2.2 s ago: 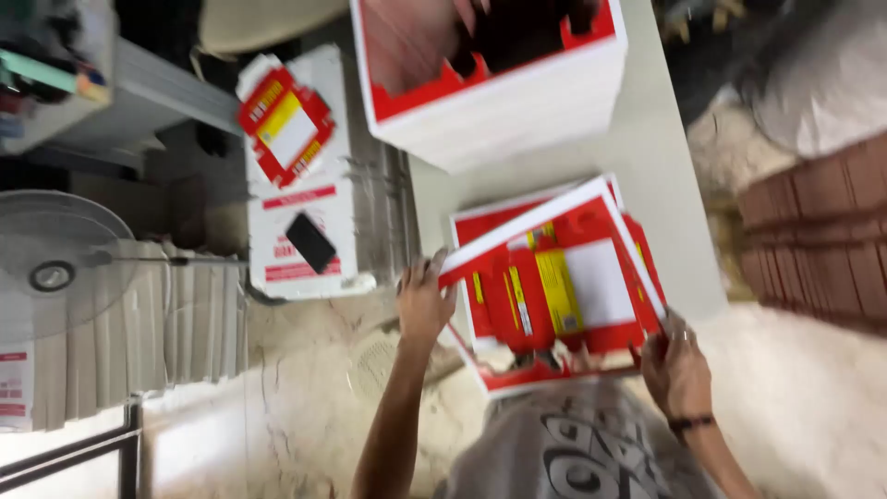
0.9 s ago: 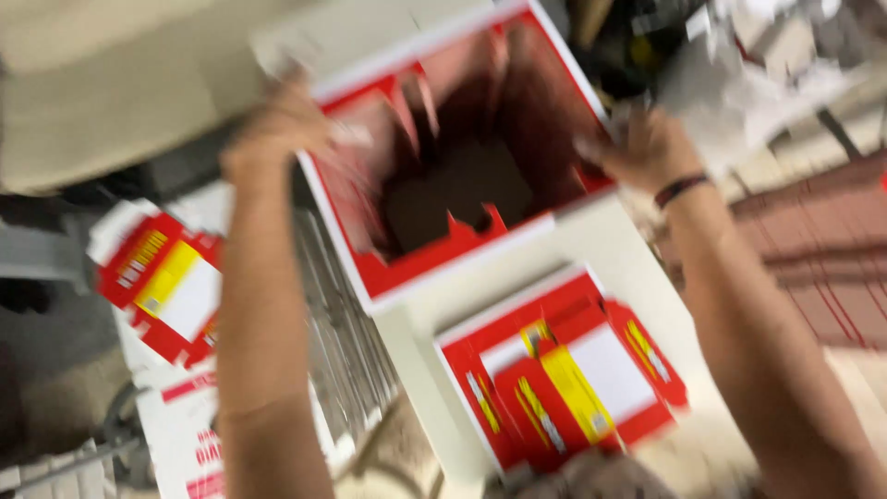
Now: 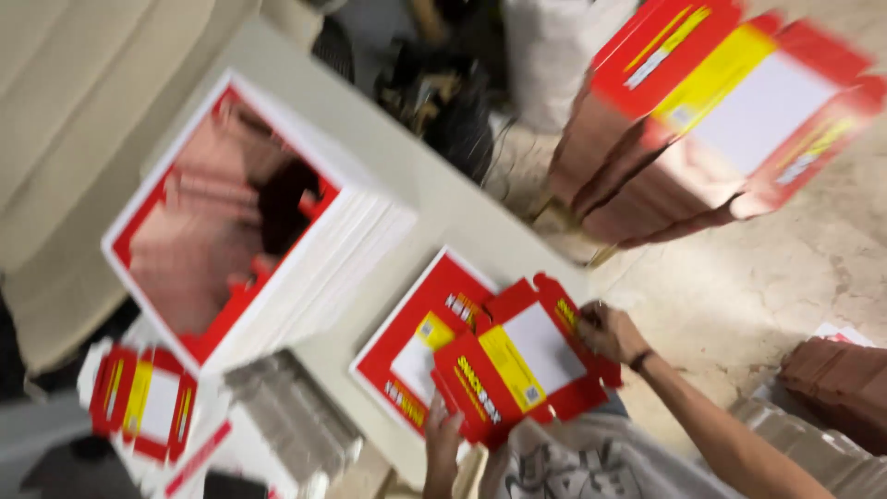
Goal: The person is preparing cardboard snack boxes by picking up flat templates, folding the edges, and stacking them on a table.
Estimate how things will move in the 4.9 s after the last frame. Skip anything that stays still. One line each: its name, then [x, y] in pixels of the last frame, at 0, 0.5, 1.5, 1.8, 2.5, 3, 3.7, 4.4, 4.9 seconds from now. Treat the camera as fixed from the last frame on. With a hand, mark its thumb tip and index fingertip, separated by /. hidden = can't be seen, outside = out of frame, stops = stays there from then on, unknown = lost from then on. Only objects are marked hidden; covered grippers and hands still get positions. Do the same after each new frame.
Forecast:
red Snackbox box blank: [524, 358] [771, 43] [696, 106] hidden hidden hidden hidden hidden hidden
red Snackbox cardboard template: [423, 340] [423, 340] [423, 340] [423, 340] [450, 351] [444, 349] [477, 396] [407, 359] [471, 371]
left hand: [461, 412]/[441, 389] outside [557, 188]/[529, 129] [434, 426]/[395, 422] [438, 434]/[417, 420] [408, 449]/[383, 430] outside/[433, 492] [271, 467]/[323, 441] [454, 477]/[416, 467]
right hand: [581, 324]/[581, 320] outside [751, 178]/[731, 169] [544, 319]/[547, 306] [525, 322]/[538, 309] [511, 327]/[517, 321] [557, 387]/[560, 368] [450, 285]/[466, 299] [561, 362]/[563, 358]

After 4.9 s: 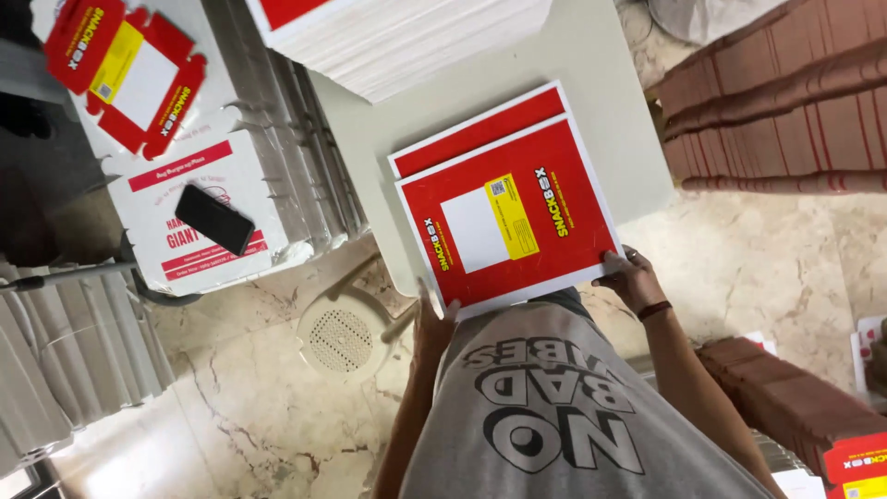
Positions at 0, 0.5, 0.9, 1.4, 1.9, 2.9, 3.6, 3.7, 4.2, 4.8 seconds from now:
red Snackbox cardboard template: [509, 219] [520, 221] [525, 219] [521, 213] [521, 208] [536, 196] stops
left hand: [460, 299]/[420, 276] [573, 248]/[569, 182] [574, 247]/[579, 187] [562, 250]/[576, 193] [569, 230]/[576, 181] [559, 249]/[568, 194] [522, 256]/[543, 209] [522, 255]/[543, 210] [523, 253]/[544, 212] [496, 285]/[502, 231]
right hand: [608, 250]/[606, 248] [609, 254]/[606, 271] [601, 215]/[606, 244] [571, 161]/[581, 191] [607, 135]/[606, 140] [579, 250]/[582, 238] [539, 274]/[545, 258] [540, 263]/[546, 271] [548, 244]/[552, 237] [523, 279]/[522, 304]

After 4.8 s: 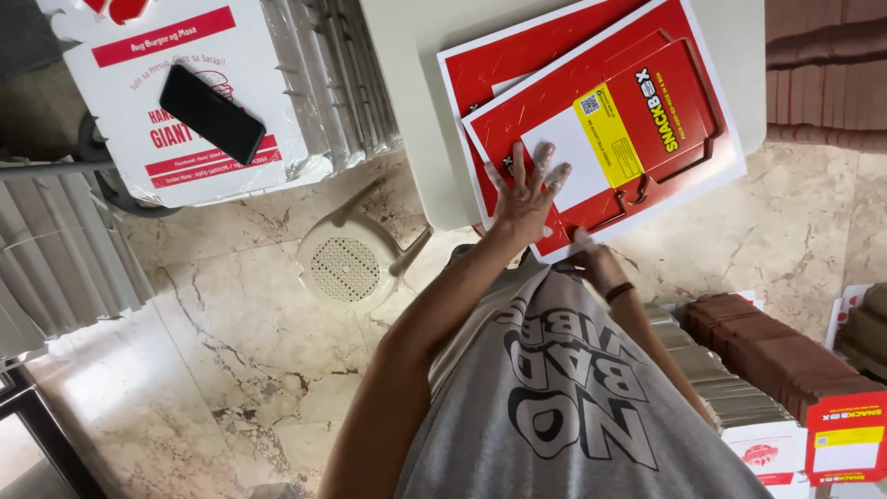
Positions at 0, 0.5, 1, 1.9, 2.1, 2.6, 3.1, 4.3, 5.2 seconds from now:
red Snackbox cardboard template: [603, 132] [607, 127] [611, 132] [620, 141] [636, 148] [680, 115] [672, 110] [554, 135] [548, 123]
left hand: [547, 228]/[565, 166] [549, 218]/[570, 155] [518, 183]/[560, 125] [352, 163]/[356, 144] [268, 144]/[210, 117] [259, 119]/[190, 89] [413, 152]/[393, 141] [499, 209]/[454, 192] [634, 183]/[648, 121]
right hand: [575, 223]/[565, 250] [549, 227]/[556, 238] [538, 221]/[541, 227] [579, 217]/[574, 240] [623, 220]/[626, 240] [690, 202]/[703, 201] [750, 148]/[757, 133] [657, 191]/[663, 196] [645, 164]/[664, 175]

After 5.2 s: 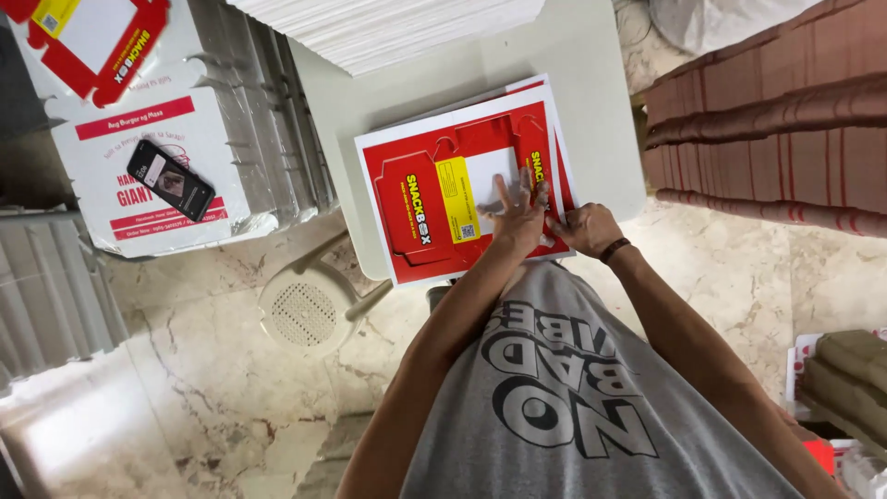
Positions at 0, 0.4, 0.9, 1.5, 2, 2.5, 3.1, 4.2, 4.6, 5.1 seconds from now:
red Snackbox cardboard template: [464, 187] [469, 191] [495, 196] [494, 193] [501, 189] [502, 193] [504, 197] [512, 204] [501, 196] [501, 196]
red and white cardboard offcut frame: hidden hidden hidden hidden hidden hidden hidden [512, 208] [455, 213] outside
left hand: [538, 239]/[545, 188] [545, 230]/[545, 191] [562, 244]/[567, 189] [545, 234]/[568, 187] [541, 223]/[552, 193] [498, 250]/[515, 196] [462, 207]/[456, 167] [420, 209]/[411, 174] [317, 245]/[291, 211] outside
right hand: [547, 223]/[568, 233] [553, 224]/[567, 241] [594, 225]/[590, 250] [570, 229]/[581, 255] [583, 236]/[579, 246] [512, 247]/[525, 270] [564, 266]/[558, 276] [599, 239]/[608, 228] [569, 233]/[576, 217] outside

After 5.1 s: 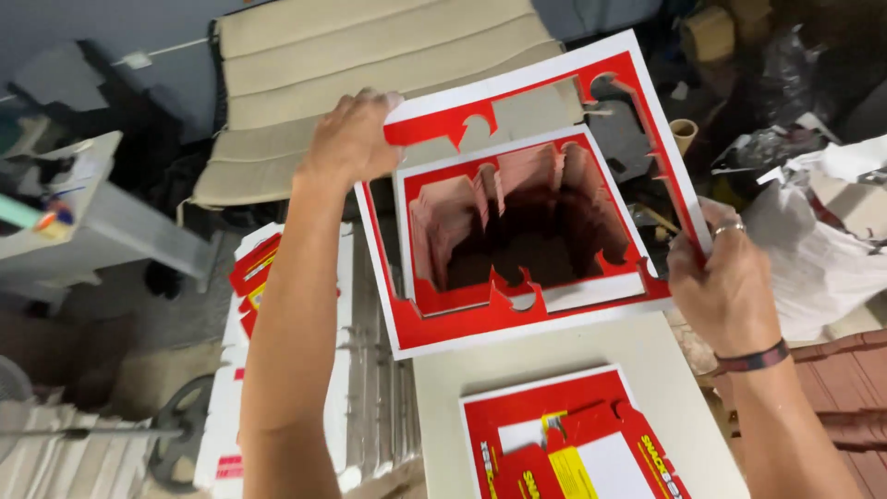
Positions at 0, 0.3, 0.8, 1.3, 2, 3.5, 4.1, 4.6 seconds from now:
red Snackbox cardboard template: [589, 460] [589, 460] [589, 460] [589, 460] [595, 479] [589, 479] outside outside
red and white cardboard offcut frame: [529, 201] [515, 231] [523, 232] [506, 208] stops
left hand: [389, 156]/[396, 106] [431, 201]/[432, 158] [427, 189]/[422, 159] outside/[479, 471] [504, 497]/[491, 465] [502, 468]/[496, 444] outside outside
right hand: [683, 249]/[689, 216] [612, 240]/[637, 226] [632, 227]/[650, 227] [678, 468]/[689, 453] outside/[706, 486] outside outside outside

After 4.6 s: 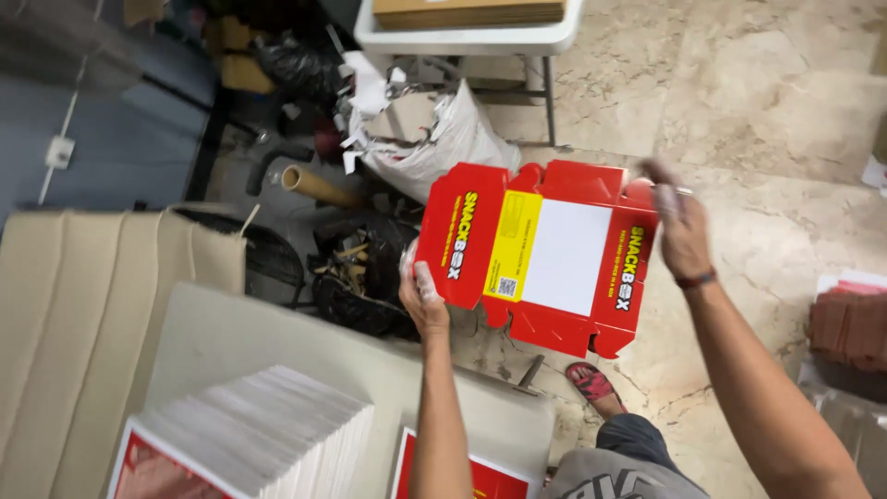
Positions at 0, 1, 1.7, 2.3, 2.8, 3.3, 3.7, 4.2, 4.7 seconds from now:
red Snackbox sheet with white border: [478, 478] [478, 478] [460, 494] [458, 495] [456, 493] outside [453, 494] outside outside
left hand: [423, 261]/[416, 240] [418, 422]/[396, 408] outside outside outside outside outside outside outside

